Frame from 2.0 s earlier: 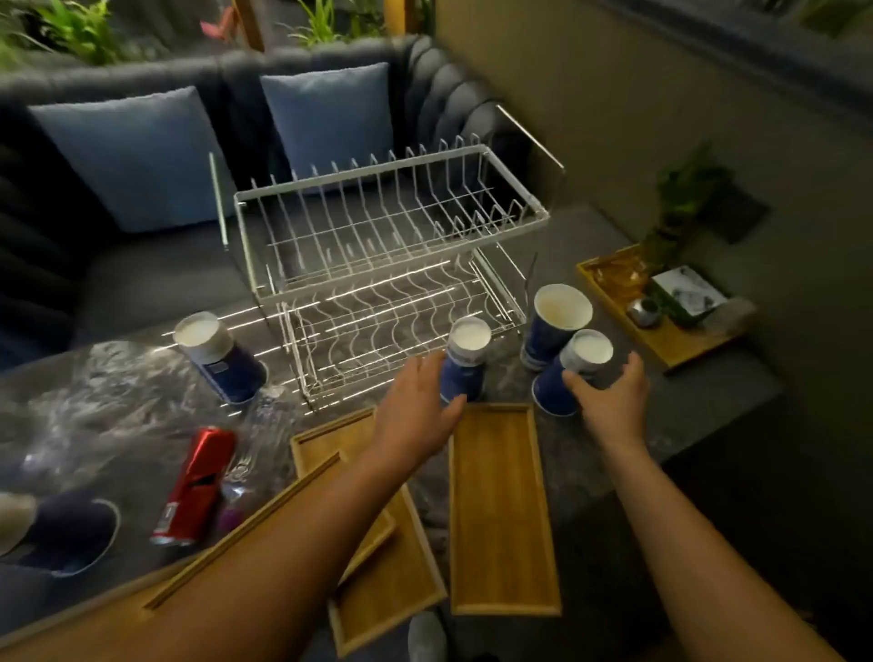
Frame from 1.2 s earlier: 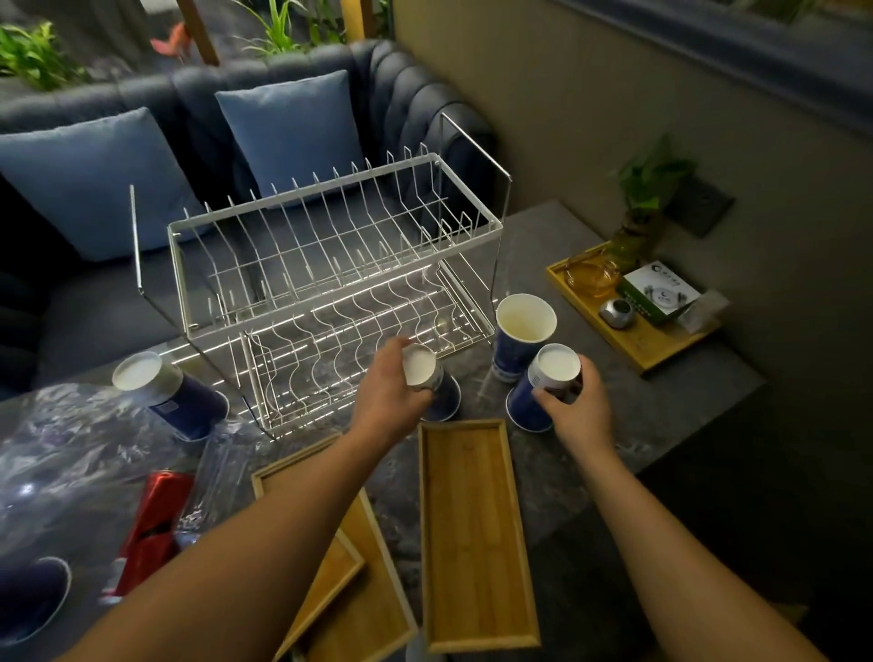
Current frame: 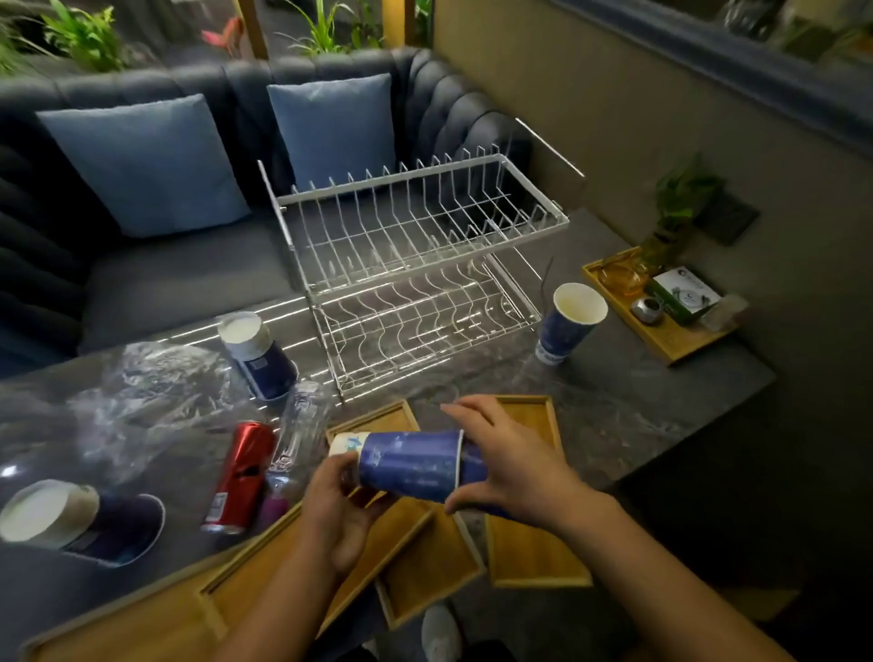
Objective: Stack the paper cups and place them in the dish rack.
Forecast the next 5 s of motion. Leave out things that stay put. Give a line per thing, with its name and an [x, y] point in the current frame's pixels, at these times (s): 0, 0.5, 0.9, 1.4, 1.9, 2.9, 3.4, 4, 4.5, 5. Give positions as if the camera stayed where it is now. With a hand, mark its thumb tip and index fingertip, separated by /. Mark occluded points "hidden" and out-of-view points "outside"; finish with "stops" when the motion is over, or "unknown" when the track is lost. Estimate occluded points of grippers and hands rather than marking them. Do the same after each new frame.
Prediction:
blue paper cup: [398, 461] [382, 461] [367, 458] [425, 448] [442, 392] [443, 403] [414, 426] [237, 509] outside [28, 522]
blue paper cup: [473, 465] [451, 450] [438, 438] [503, 437] [496, 375] [502, 387] hidden hidden hidden hidden
blue paper cup: [569, 322] [569, 322] [569, 322] [569, 322] [569, 322] [524, 377] [477, 405] hidden hidden hidden
left hand: [357, 458]/[367, 448] [339, 463]/[362, 451] [334, 461]/[356, 448] [388, 453]/[382, 426] [408, 401]/[408, 392] [408, 415]/[398, 390] [379, 446]/[359, 414] [218, 521]/[146, 491] [130, 657]/[102, 629] [138, 646]/[102, 625]
right hand: [444, 507]/[441, 406] [404, 455]/[421, 375] [388, 463]/[425, 384] [461, 441]/[483, 401] [545, 321]/[607, 272] [535, 368]/[514, 365] [473, 372]/[450, 365] [304, 524]/[262, 452] outside/[23, 441] [37, 590]/[37, 510]

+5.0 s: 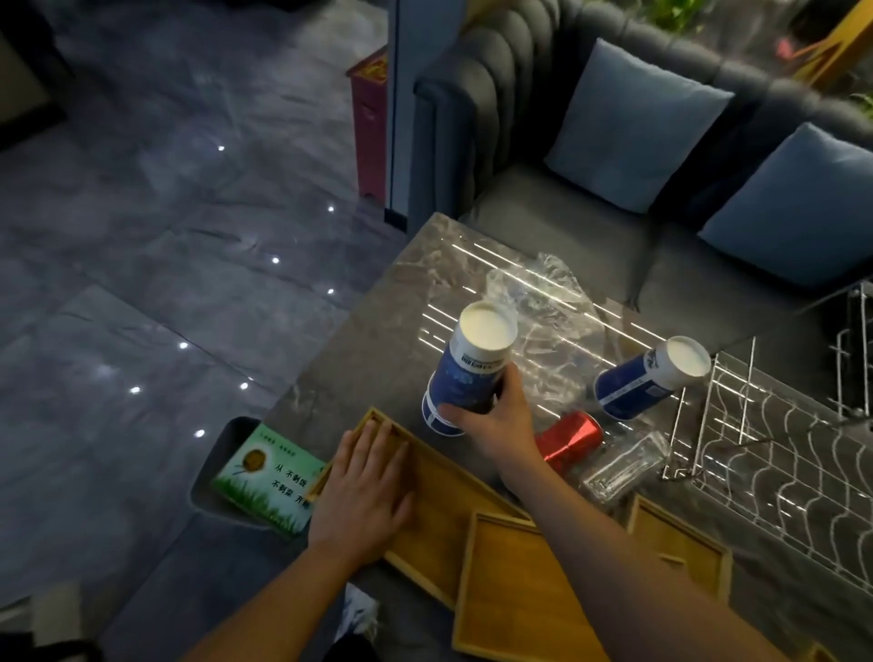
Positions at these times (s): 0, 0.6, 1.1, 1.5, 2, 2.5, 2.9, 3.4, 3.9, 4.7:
blue paper cup: [471, 366] [458, 376] [732, 359] [734, 337] [637, 351] [641, 341] [636, 361] [801, 421] outside outside
left hand: [413, 492]/[400, 446] [410, 492]/[399, 445] [441, 451]/[420, 419] [443, 448]/[418, 420] [443, 449]/[417, 427] [443, 448]/[416, 426] [443, 450]/[419, 424] [520, 492]/[514, 452] [643, 565]/[633, 498] [634, 555]/[600, 514]
right hand: [436, 412]/[475, 360] [424, 422]/[459, 368] [639, 391]/[696, 359] [661, 361]/[732, 344] [594, 381]/[644, 359] [602, 372]/[646, 350] [587, 399]/[643, 357] [713, 480]/[793, 422] outside outside

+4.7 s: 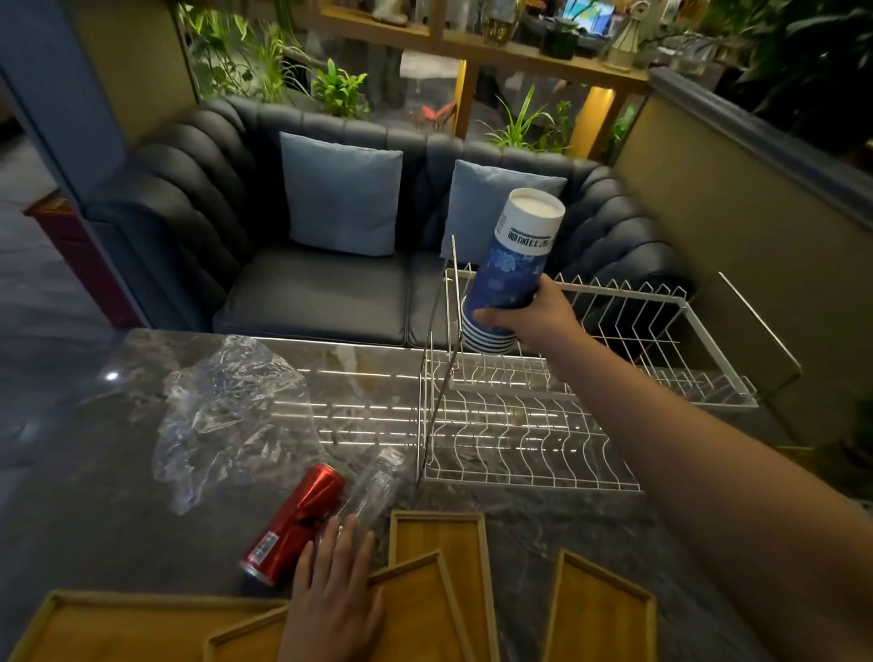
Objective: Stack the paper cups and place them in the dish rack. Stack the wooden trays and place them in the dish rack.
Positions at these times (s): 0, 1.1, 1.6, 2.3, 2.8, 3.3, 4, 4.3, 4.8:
blue paper cup: [510, 266] [495, 271] stops
rectangular wooden tray: [382, 621] [382, 621] [382, 621] [382, 621] outside outside outside [449, 641] [448, 655]
left hand: [381, 577]/[364, 552] [378, 576]/[363, 552] [378, 586]/[363, 549] outside/[312, 613] outside/[212, 618] [305, 659]/[314, 627] outside outside/[394, 661] outside
right hand: [472, 316]/[501, 281] [467, 322]/[494, 276] [482, 319]/[515, 275] [469, 611]/[471, 600] [450, 623]/[459, 601] [514, 594]/[503, 577] [506, 603]/[507, 572] [493, 579]/[486, 558] [491, 581]/[484, 574]

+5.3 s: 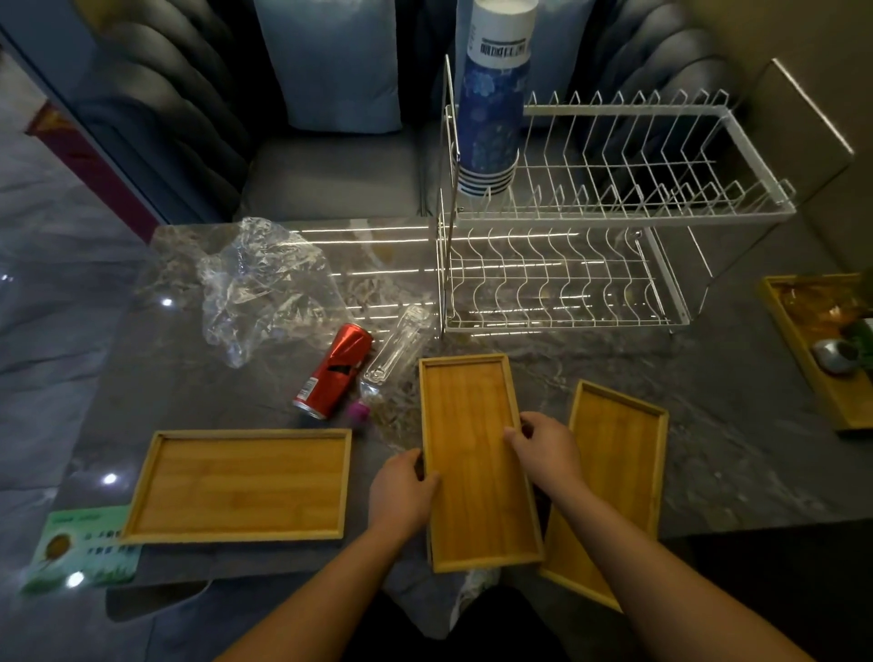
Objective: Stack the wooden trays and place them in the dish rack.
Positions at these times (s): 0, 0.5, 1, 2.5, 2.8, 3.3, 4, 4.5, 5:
rectangular wooden tray: [476, 459] [475, 459] [495, 453] [440, 498] hidden hidden hidden hidden hidden
rectangular wooden tray: [610, 485] [610, 485] [608, 497] [497, 448] [491, 449] [492, 448] [489, 437] stops
rectangular wooden tray: [241, 486] [241, 486] [241, 486] [241, 486] [241, 486] [241, 486] [241, 486] [239, 488] [308, 464]
left hand: [439, 465]/[434, 457] [434, 465]/[438, 460] [449, 451]/[449, 442] [439, 452]/[438, 431] [437, 447]/[452, 435] [455, 449]/[444, 426] [202, 493]/[188, 476] [132, 491]/[131, 489] [182, 431]/[184, 420]
right hand: [506, 423]/[514, 423] [513, 432]/[514, 433] [619, 460]/[623, 451] [544, 436]/[542, 436] [536, 437]/[535, 441] [532, 439]/[533, 442] [338, 451]/[347, 449] [340, 463]/[345, 455] [408, 444]/[415, 401]

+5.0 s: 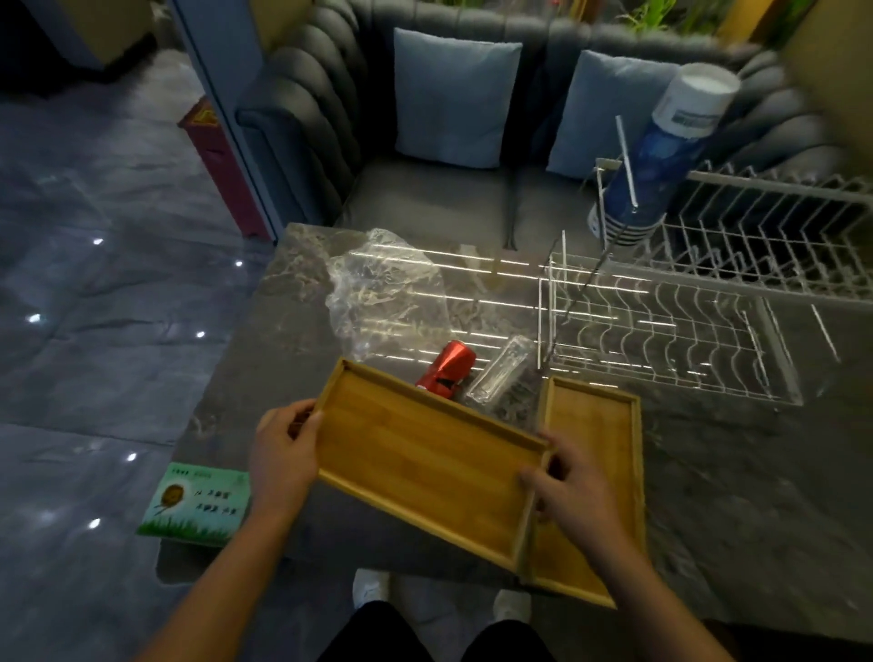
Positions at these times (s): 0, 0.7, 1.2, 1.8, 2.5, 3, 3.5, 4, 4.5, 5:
rectangular wooden tray: [430, 467] [616, 490] [602, 488] [600, 482] [591, 479] [594, 481] [610, 505] [650, 496] [684, 405] [663, 354]
left hand: [314, 412]/[313, 402] [550, 431]/[552, 409] [553, 416]/[561, 402] [560, 428]/[554, 410] [563, 477]/[543, 459] [563, 480]/[531, 452] [587, 501]/[554, 453] [616, 486]/[591, 434] [641, 405]/[614, 370] [623, 359]/[597, 334]
right hand: [520, 468]/[532, 427] [676, 578]/[674, 578] [633, 578]/[636, 580] [639, 576]/[642, 573] [626, 519]/[618, 520] [621, 524]/[610, 522] [628, 539]/[640, 517] [669, 536]/[692, 505] [701, 429]/[716, 405] [679, 376]/[686, 355]

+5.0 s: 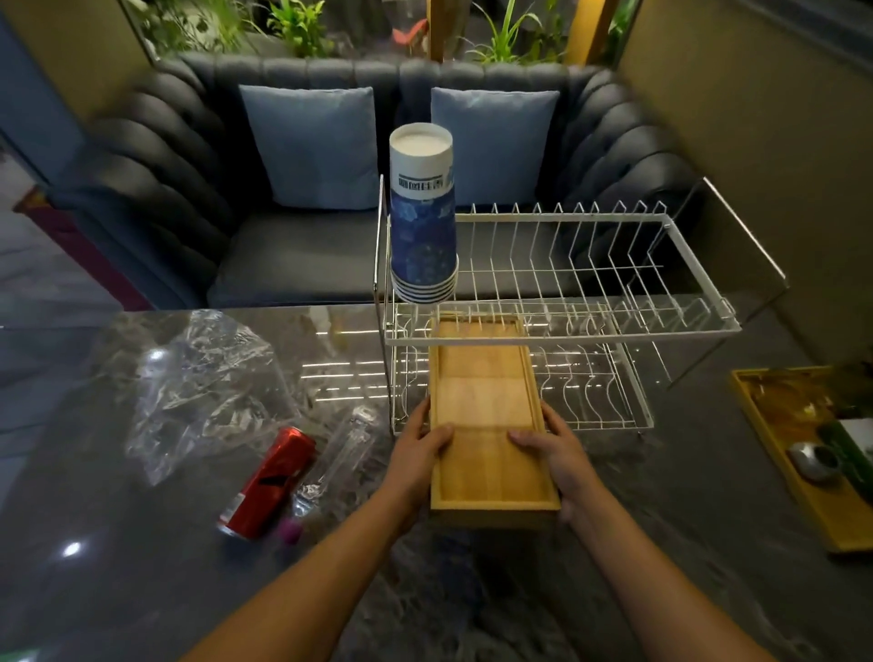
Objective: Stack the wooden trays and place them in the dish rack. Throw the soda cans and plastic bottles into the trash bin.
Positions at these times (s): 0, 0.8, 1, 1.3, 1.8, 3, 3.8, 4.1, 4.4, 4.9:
rectangular wooden tray: [487, 412] [474, 354] [471, 353] [469, 354] [468, 355] [462, 352] stops
left hand: [450, 424]/[431, 395] [448, 397]/[431, 367] [446, 391]/[430, 365] [447, 394]/[427, 364] [470, 411]/[424, 367] [462, 430]/[422, 358] [430, 461]/[407, 408] [344, 533]/[341, 507] [259, 540]/[250, 509] [271, 506]/[254, 461]
right hand: [505, 435]/[527, 401] [490, 370]/[501, 349] [489, 367]/[504, 348] [489, 365]/[492, 353] [492, 360]/[498, 353] [489, 367]/[492, 346] [496, 393]/[507, 363] [459, 456]/[453, 448] [359, 494]/[358, 483] [311, 460]/[364, 466]

